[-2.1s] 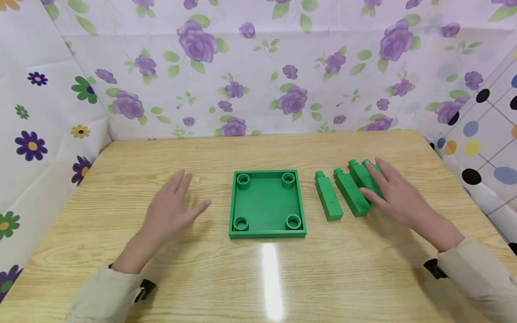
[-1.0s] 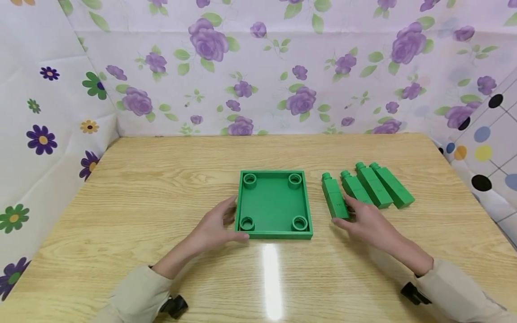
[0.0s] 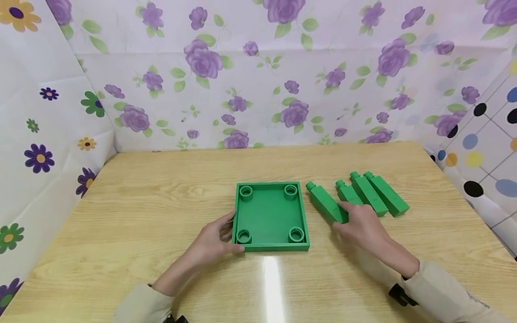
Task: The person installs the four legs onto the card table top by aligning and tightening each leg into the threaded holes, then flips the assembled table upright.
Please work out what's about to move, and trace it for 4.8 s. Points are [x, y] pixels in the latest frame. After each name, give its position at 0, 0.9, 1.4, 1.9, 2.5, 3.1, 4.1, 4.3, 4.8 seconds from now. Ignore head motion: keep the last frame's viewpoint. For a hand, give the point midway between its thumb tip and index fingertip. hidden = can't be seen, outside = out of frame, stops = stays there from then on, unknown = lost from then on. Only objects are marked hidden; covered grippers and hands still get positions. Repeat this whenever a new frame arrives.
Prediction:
green plastic table leg: [326, 204] [308, 170] [288, 152] [264, 154] [248, 173] [245, 174] [245, 176] stops
right hand: [333, 210] [315, 169] [299, 146] [268, 140] [240, 160] [237, 161] stops

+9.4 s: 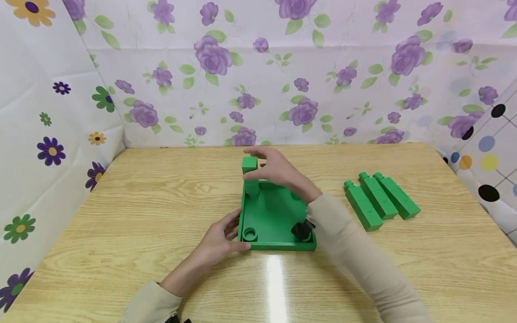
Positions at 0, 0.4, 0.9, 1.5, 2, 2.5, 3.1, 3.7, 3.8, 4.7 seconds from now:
right hand: [241, 162] [243, 162] [244, 164] [246, 167] [242, 164] [245, 165] [245, 167] [245, 166] [245, 167] [321, 179]

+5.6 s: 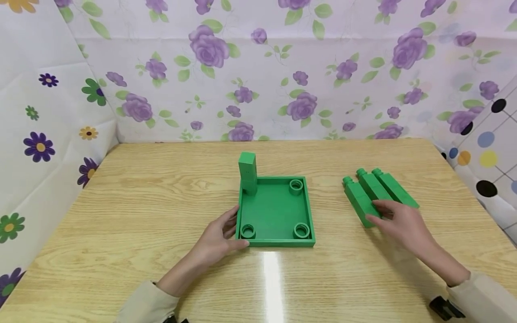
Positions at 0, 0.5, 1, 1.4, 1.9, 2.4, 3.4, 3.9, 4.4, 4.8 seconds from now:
green plastic table leg: [361, 202] [361, 201] [354, 202] [346, 190] [341, 175] [329, 164] [299, 171] [299, 172] [295, 176] [296, 176]
right hand: [363, 208] [362, 213] [357, 209] [353, 194] [355, 168] [332, 144] [296, 155] [296, 155] [289, 162] [289, 162]

